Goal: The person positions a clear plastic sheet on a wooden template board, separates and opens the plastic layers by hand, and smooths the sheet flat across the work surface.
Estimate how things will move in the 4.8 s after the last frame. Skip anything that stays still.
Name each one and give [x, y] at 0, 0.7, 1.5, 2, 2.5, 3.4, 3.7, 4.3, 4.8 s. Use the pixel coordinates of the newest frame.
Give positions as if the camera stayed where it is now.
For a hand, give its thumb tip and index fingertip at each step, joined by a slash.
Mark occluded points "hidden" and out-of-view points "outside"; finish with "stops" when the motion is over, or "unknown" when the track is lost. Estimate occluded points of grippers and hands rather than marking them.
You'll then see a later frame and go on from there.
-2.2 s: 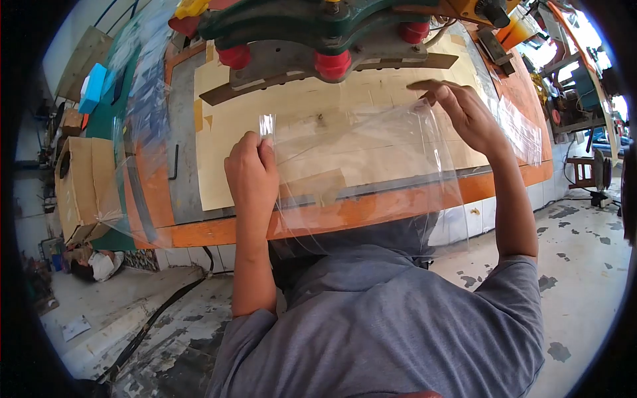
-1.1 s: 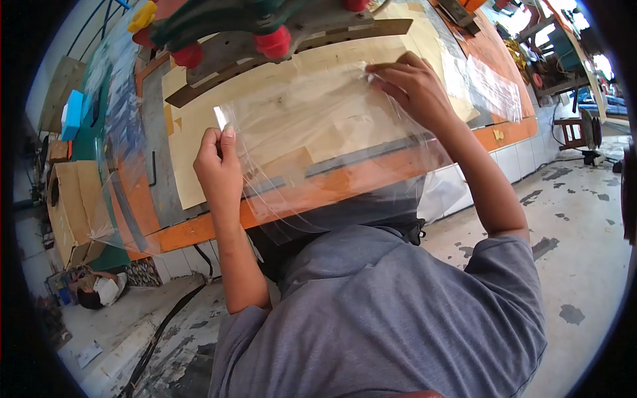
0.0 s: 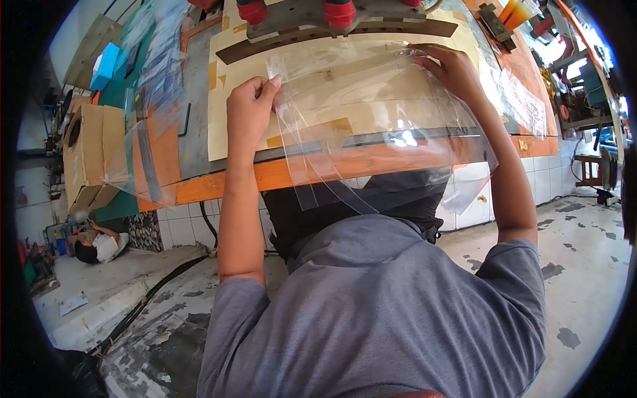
clear plastic sheet: [366, 121] [367, 123] [369, 129] [370, 134] [362, 119] [375, 121] stops
left hand: [277, 79]/[276, 93] [277, 81]/[274, 98] [277, 84]/[275, 100] [280, 85]/[279, 101] [267, 83]/[270, 99] [254, 92]/[252, 101] [311, 163]/[288, 152] [305, 145]/[294, 127] [394, 203]/[415, 174]
right hand: [418, 60]/[413, 48] [419, 66]/[414, 54] [429, 56]/[428, 64] [437, 53]/[436, 69] [450, 55]/[445, 67] [463, 165]/[466, 132] [459, 165]/[465, 135] [460, 182]/[468, 159] [479, 152]/[483, 153]

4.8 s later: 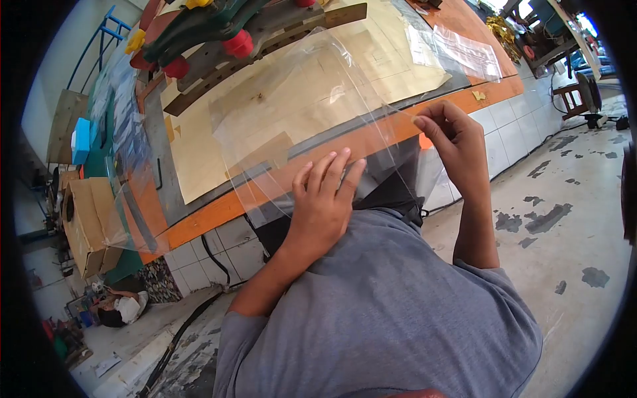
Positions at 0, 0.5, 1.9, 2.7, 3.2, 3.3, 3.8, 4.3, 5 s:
clear plastic sheet: [309, 129] [299, 132] [300, 149] [306, 142] [312, 145] [312, 142] [314, 142] [312, 143] [312, 147]
left hand: [352, 197]/[360, 162] [247, 198]/[264, 185] [255, 250]/[243, 243] [270, 213]/[270, 219] [279, 214]/[285, 216] [278, 213]/[285, 217] [283, 214]/[286, 219] [299, 220]/[291, 211] [309, 220]/[312, 229]
right hand: [419, 119]/[426, 117] [413, 189]/[426, 177] [430, 214]/[428, 204] [432, 193]/[435, 189] [435, 170]/[439, 170] [437, 164]/[441, 165] [439, 160]/[444, 161] [444, 149]/[447, 151] [422, 166]/[400, 121]

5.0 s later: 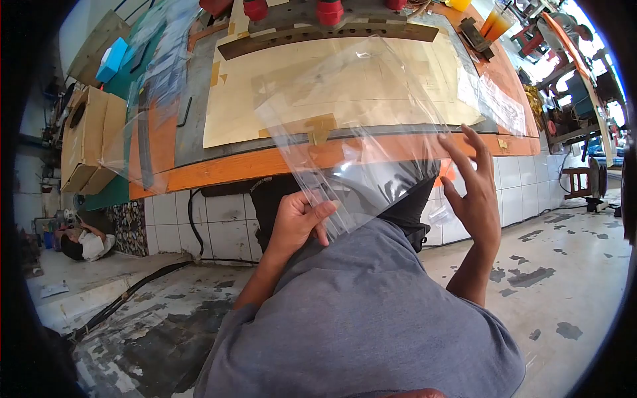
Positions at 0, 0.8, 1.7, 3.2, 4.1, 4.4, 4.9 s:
clear plastic sheet: [356, 134] [349, 130] [156, 96] [330, 53] [322, 68] [333, 71] [319, 123]
left hand: [331, 200]/[328, 212] [321, 200]/[325, 207] [54, 110]/[65, 90] [184, 0]/[192, 2] [201, 23]/[203, 21] [195, 23]/[195, 28] [168, 1]/[177, 14]
right hand: [446, 183]/[443, 136] [416, 174]/[414, 158] [430, 129]/[432, 106] [429, 91]/[471, 42] [409, 113]/[415, 110] [411, 119]/[418, 118] [410, 139]/[418, 138]

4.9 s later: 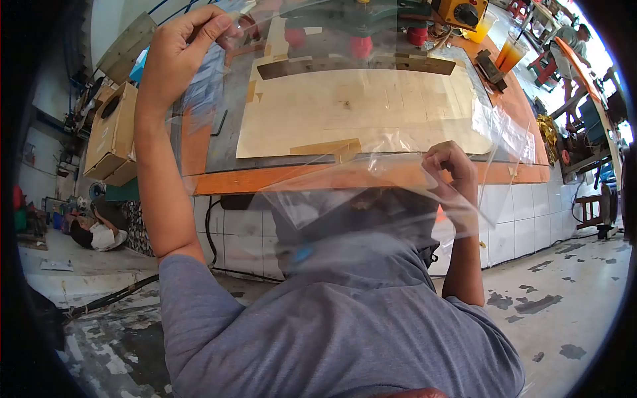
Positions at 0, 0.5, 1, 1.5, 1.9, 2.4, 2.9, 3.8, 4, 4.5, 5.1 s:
clear plastic sheet: [348, 144] [354, 166] [366, 176] [369, 173] [363, 171] [357, 135] [357, 156] [411, 180] [402, 189] [367, 169] [319, 105]
left hand: [225, 19]/[230, 32] [222, 25]/[226, 37] [242, 51]/[247, 64] [258, 87]/[264, 92] [258, 101]/[262, 99] [274, 131]/[278, 132] [279, 173]/[280, 176] [342, 264]/[380, 260] [349, 111]/[404, 140] [399, 72]/[413, 69] [223, 55]/[250, 18]
right hand: [426, 164]/[433, 163] [436, 177]/[445, 177] [454, 186]/[464, 189] [456, 157]/[455, 160] [444, 146]/[444, 147] [440, 114]/[441, 110] [435, 157]/[430, 142] [487, 129]/[486, 129] [464, 132]/[469, 127] [392, 121]/[390, 109] [462, 161]/[463, 130]

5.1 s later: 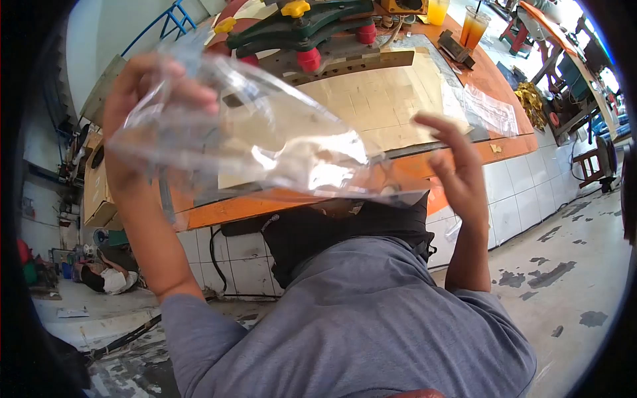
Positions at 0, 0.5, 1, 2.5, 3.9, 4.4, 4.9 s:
clear plastic sheet: [259, 134] [302, 281] [264, 277] [336, 216] [435, 165] [420, 161] [350, 174]
left hand: [163, 114]/[183, 71] [225, 322]/[193, 279] [138, 302]/[126, 286] [330, 191]/[323, 194] [344, 160]/[335, 151] [330, 130]/[332, 132] [253, 155]/[269, 160]
right hand: [425, 153]/[423, 120] [353, 256]/[350, 229] [386, 181]/[393, 169] [355, 183]/[363, 180] [515, 123]/[507, 123] [513, 124]/[506, 128] [476, 133]/[472, 142]

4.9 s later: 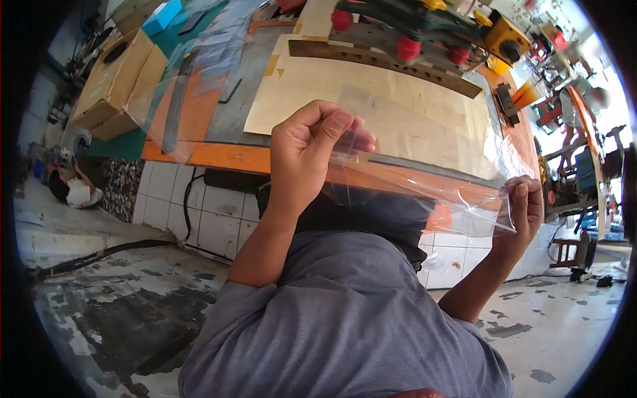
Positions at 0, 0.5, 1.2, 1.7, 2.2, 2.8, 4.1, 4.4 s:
clear plastic sheet: [423, 174] [382, 175] [378, 177] [384, 180] [378, 175] [422, 216] [382, 155] [385, 155]
left hand: [346, 110]/[352, 124] [292, 107]/[301, 116] [252, 100]/[266, 107] [247, 101]/[261, 106] [271, 106]/[285, 116] [318, 175]/[311, 183] [332, 90]/[339, 85] [333, 89]/[339, 87]
right hand: [523, 185]/[517, 191] [483, 182]/[470, 179] [464, 197]/[478, 205] [477, 187]/[473, 192] [502, 181]/[491, 188] [553, 212]/[541, 214] [449, 110]/[440, 100] [451, 104]/[443, 96]

